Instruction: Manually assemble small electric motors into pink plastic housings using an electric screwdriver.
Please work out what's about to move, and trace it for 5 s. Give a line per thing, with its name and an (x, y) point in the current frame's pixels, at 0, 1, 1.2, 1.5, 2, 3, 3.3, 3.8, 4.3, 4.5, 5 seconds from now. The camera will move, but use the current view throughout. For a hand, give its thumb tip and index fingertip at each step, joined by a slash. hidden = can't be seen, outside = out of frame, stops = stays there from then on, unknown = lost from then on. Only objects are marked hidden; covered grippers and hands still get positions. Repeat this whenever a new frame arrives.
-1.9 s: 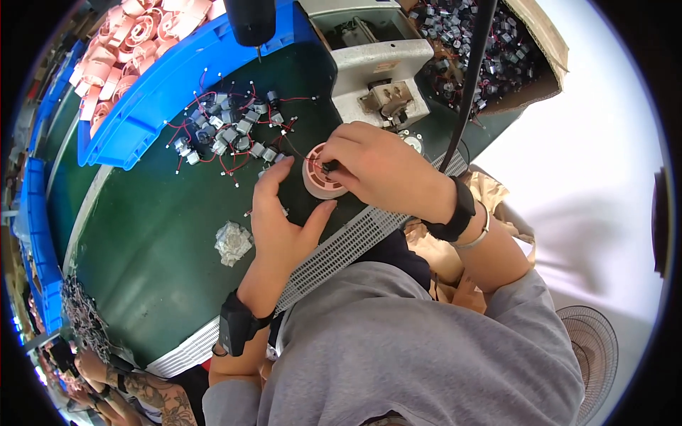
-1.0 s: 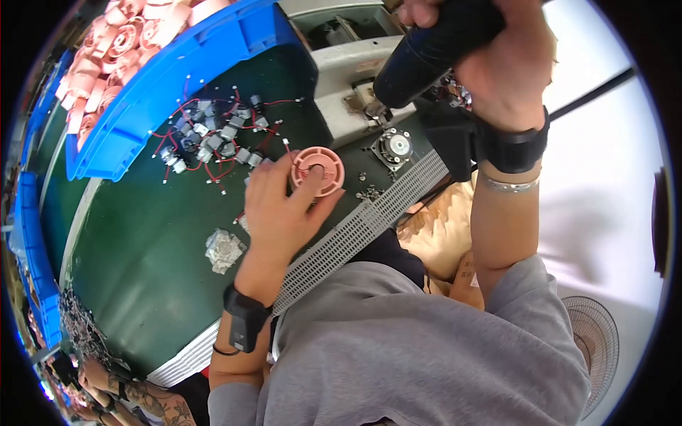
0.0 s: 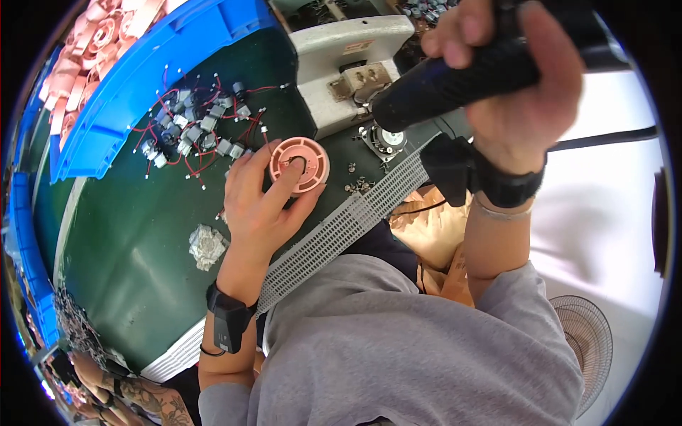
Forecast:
black electric screwdriver: (485, 69) (409, 61) (402, 54) (408, 29) outside stops
round pink plastic housing: (298, 165) (293, 167) (291, 165) (284, 168) (115, 222) (85, 266) (78, 280) hidden hidden hidden hidden
round pink plastic housing: hidden hidden hidden hidden hidden (52, 92) (114, 126) (305, 169) (297, 169) stops
small motor with red wires: (297, 164) (281, 171) (278, 166) (267, 171) hidden hidden (78, 280) hidden hidden hidden hidden
small motor with red wires: hidden hidden hidden hidden hidden (234, 144) (246, 149) (312, 97) (301, 160) (307, 142) (302, 164)
left hand: (314, 185)/(300, 163) (315, 184)/(300, 163) (318, 184)/(303, 160) (320, 184)/(305, 163) (144, 209)/(131, 204) unknown
right hand: (587, 63)/outside (265, 17)/outside (275, 54)/outside (311, 66)/(297, 15) outside (235, 160)/(226, 140) (248, 160)/(236, 140) (309, 117)/(311, 85) (313, 171)/(303, 138) (317, 159)/(311, 127) (306, 178)/(301, 149)

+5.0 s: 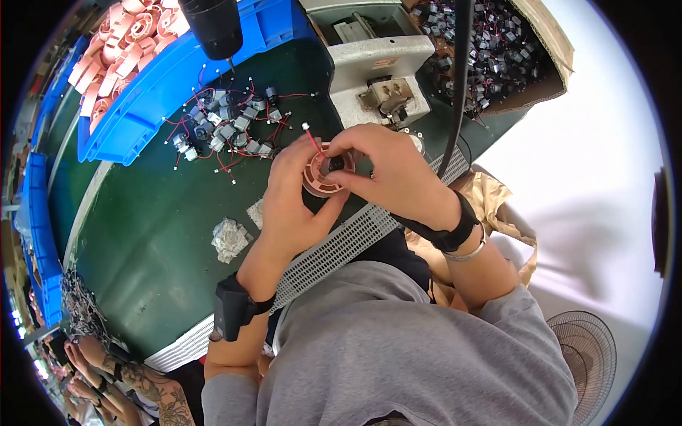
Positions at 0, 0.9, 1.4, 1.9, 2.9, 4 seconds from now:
black electric screwdriver: (213, 26) outside (480, 58) (482, 64) (461, 74) (448, 76)
left hand: (341, 188)/(317, 143) (346, 192)/(338, 163) (334, 191)/(325, 164) (335, 192)/(323, 165) (339, 191)/(328, 167) (344, 189)/(332, 165)

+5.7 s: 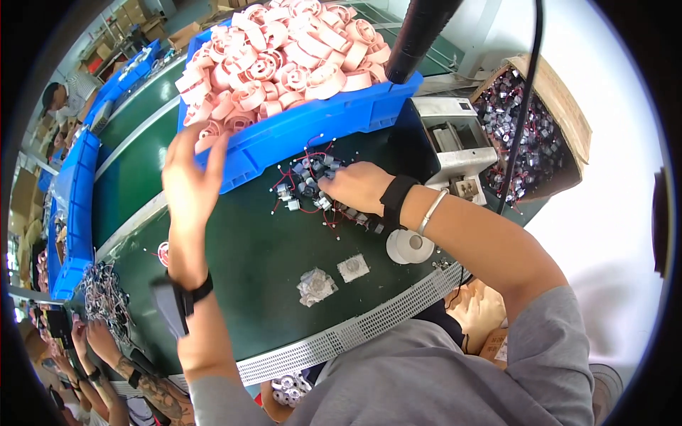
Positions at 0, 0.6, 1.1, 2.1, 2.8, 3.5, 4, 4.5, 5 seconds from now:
black electric screwdriver: (423, 34) (423, 34) (423, 34) (423, 34) (518, 158) (530, 166) (492, 162) (494, 168) (494, 168)
round pink plastic housing: hidden (237, 121) (414, 238) (412, 239) (409, 238) (409, 241) (416, 239) stops
small motor with red wires: hidden (318, 250) (442, 216) (412, 239) (406, 238) (404, 241) (411, 238) stops
left hand: (221, 140)/(202, 120) (246, 130)/(230, 98) (416, 258)/(409, 218) (405, 273)/(402, 221) (407, 256)/(412, 239) (404, 259)/(409, 241) (411, 255)/(412, 240) stops
right hand: (339, 192)/(336, 188) (328, 254)/(313, 247) (443, 228)/(442, 206) (439, 203)/(441, 160) (531, 171)/(544, 129) (514, 177)/(515, 154) (469, 159)/(482, 120) (468, 172)/(473, 127) (450, 170)/(460, 134)

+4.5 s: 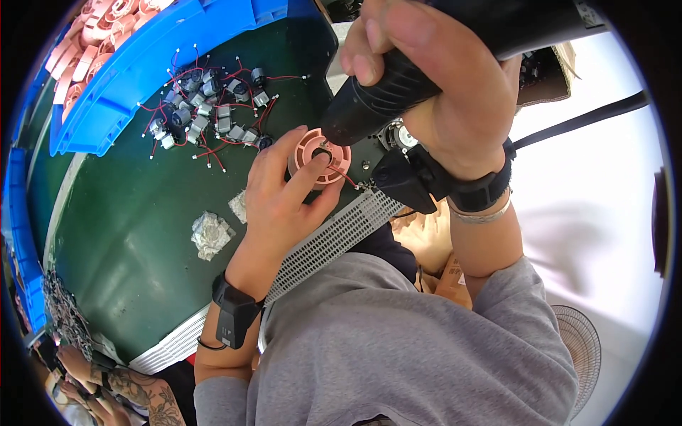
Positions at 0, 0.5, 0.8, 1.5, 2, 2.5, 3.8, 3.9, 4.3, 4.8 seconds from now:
black electric screwdriver: (442, 51) (442, 51) (417, 52) (450, 47) outside stops
round pink plastic housing: (323, 157) (323, 157) (323, 157) (323, 155) (159, 178) (78, 234) (78, 248) stops
small motor with red wires: (322, 155) (323, 157) (324, 158) (326, 156) (162, 176) hidden hidden hidden hidden hidden
small motor with red wires: hidden hidden hidden hidden hidden hidden (365, 112) (367, 124) (331, 138) hidden
left hand: (330, 179)/(323, 159) (330, 181)/(323, 161) (333, 182)/(326, 159) (338, 183)/(325, 161) (181, 181)/(152, 174) (82, 229)/(67, 225) (330, 182)/(323, 130) (333, 184)/(325, 135) (330, 180)/(313, 125) (327, 190)/(329, 120)
right hand: (366, 20)/outside (333, 27)/outside outside (356, 35)/outside unknown

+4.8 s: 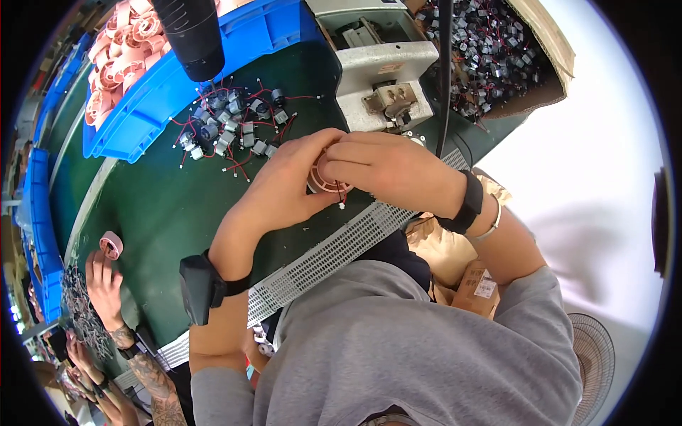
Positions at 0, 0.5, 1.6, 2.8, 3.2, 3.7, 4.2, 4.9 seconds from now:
black electric screwdriver: (192, 37) outside (465, 62) (423, 61) (422, 57) (426, 62) (420, 51) outside
round pink plastic housing: (328, 174) (330, 170) (327, 172) (332, 171) (333, 171) (334, 170) (331, 169) (113, 213)
left hand: (339, 198)/(339, 135) (347, 200)/(344, 161) (320, 183)/(326, 167) (342, 194)/(332, 170) (335, 191)/(333, 168) (341, 195)/(332, 172) (344, 194)/(330, 173) (117, 216)/(93, 213)
right hand: (354, 181)/(328, 175) outside (444, 32)/outside (336, 62)/outside (329, 67)/outside (303, 98)/(326, 4) (294, 103)/(313, 60) (251, 145)/(234, 136)

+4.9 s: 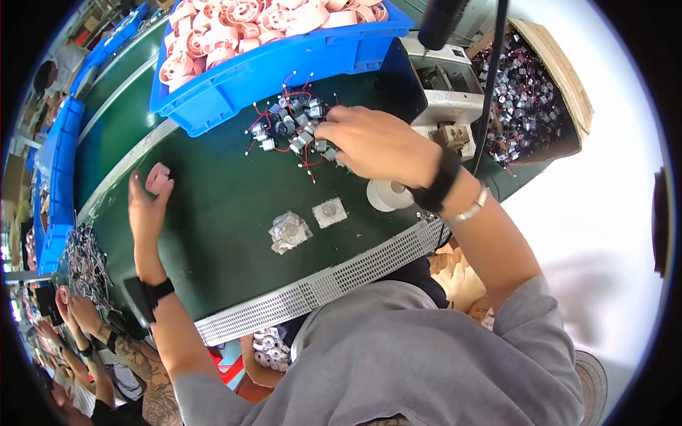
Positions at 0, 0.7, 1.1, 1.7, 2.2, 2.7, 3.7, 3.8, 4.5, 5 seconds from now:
black electric screwdriver: (442, 21) (442, 21) (442, 21) (442, 21) (442, 21) (442, 21) (464, 66) (507, 85) (527, 123) (514, 130)
round pink plastic housing: (158, 178) (163, 193) (172, 217) (172, 217) (172, 217) hidden hidden hidden hidden hidden
round pink plastic housing: hidden (234, 43) (354, 170) (396, 187) (403, 194) (398, 188) (392, 190) (406, 191) (393, 191) (394, 189)
small motor with red wires: hidden hidden (434, 184) (444, 169) (414, 177) (413, 184) (392, 189) (406, 190) (393, 190) (393, 188)
left hand: (162, 182)/(137, 171) (236, 45)/(232, 31) (345, 151)/(351, 143) (395, 218)/(406, 188) (412, 222)/(405, 158) (404, 217)/(396, 165) (394, 211)/(399, 187) stops
right hand: (337, 149)/(323, 137) (299, 148)/(300, 139) (428, 197)/(426, 168) (446, 179)/(448, 153) (420, 188)/(420, 168) (416, 193)/(417, 169) outside (527, 25)/(515, 2) (509, 103)/(519, 81) (493, 104)/(494, 62)

